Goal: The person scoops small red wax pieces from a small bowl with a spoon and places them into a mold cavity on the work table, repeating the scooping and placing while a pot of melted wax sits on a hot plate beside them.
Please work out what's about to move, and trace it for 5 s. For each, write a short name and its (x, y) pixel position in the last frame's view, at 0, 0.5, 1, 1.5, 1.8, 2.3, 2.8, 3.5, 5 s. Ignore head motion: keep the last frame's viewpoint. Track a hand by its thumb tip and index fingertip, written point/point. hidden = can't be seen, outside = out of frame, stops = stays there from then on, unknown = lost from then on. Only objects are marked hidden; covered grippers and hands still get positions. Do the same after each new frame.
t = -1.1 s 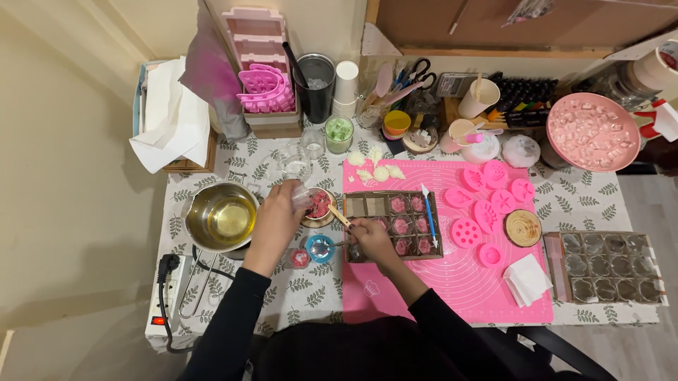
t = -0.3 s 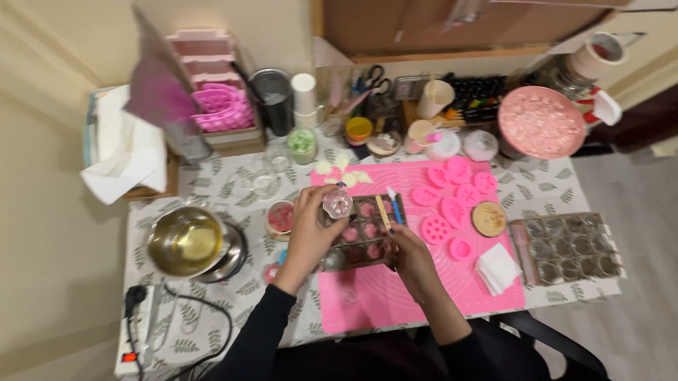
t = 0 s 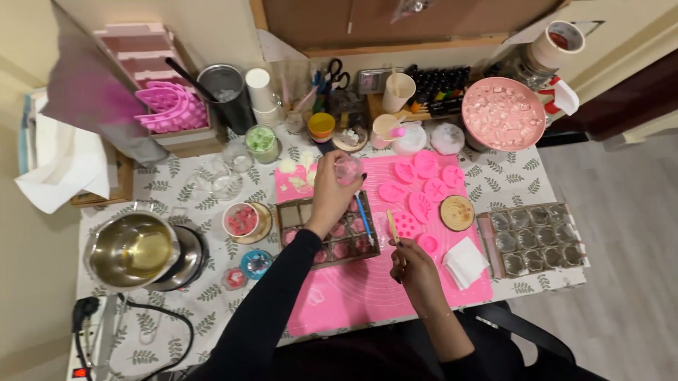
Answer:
small clear plastic cup: (347, 169) (311, 249) (317, 205) stops
small clear cup with red wax: (234, 278) (234, 278) (234, 278) (234, 278) (233, 270) (194, 239) (201, 208) (210, 213) (240, 196)
wooden craft stick: (393, 228) (398, 215) (387, 220) (359, 223) (305, 246) (250, 223) (247, 204) (245, 204) (266, 206)
metal spoon: (400, 267) (407, 247) (402, 255) (295, 246) stops
left hand: (360, 176)/(344, 156) (315, 267)/(304, 245) (324, 217)/(304, 193) (270, 272)/(247, 258) (264, 271)/(242, 252) (258, 235)/(235, 213) (257, 218)/(241, 194) (259, 231)/(252, 202) (265, 216)/(246, 204)
right hand: (400, 248)/(391, 243) (413, 234)/(405, 236) (402, 237)/(394, 237) (374, 239)/(366, 240) (324, 252)/(319, 255) (261, 229)/(266, 224) (266, 212)/(261, 202) (253, 204)/(239, 200) (271, 206)/(267, 203)

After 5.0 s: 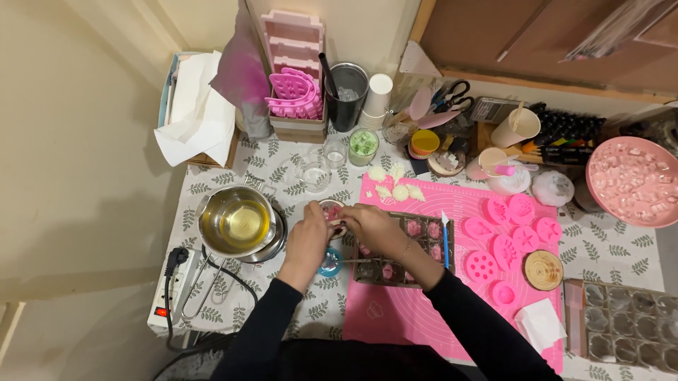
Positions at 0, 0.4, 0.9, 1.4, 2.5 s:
small clear cup with red wax: (331, 215) (330, 213) (317, 221) (327, 222) (324, 226)
left hand: (331, 228)/(316, 214) (332, 228)/(311, 207) (329, 230)/(315, 208) (330, 232)/(328, 206) (336, 237)/(328, 211)
right hand: (344, 221)/(339, 217) (353, 213)/(351, 210) (351, 222)/(349, 215) (345, 239)/(345, 235) (350, 248)/(348, 240)

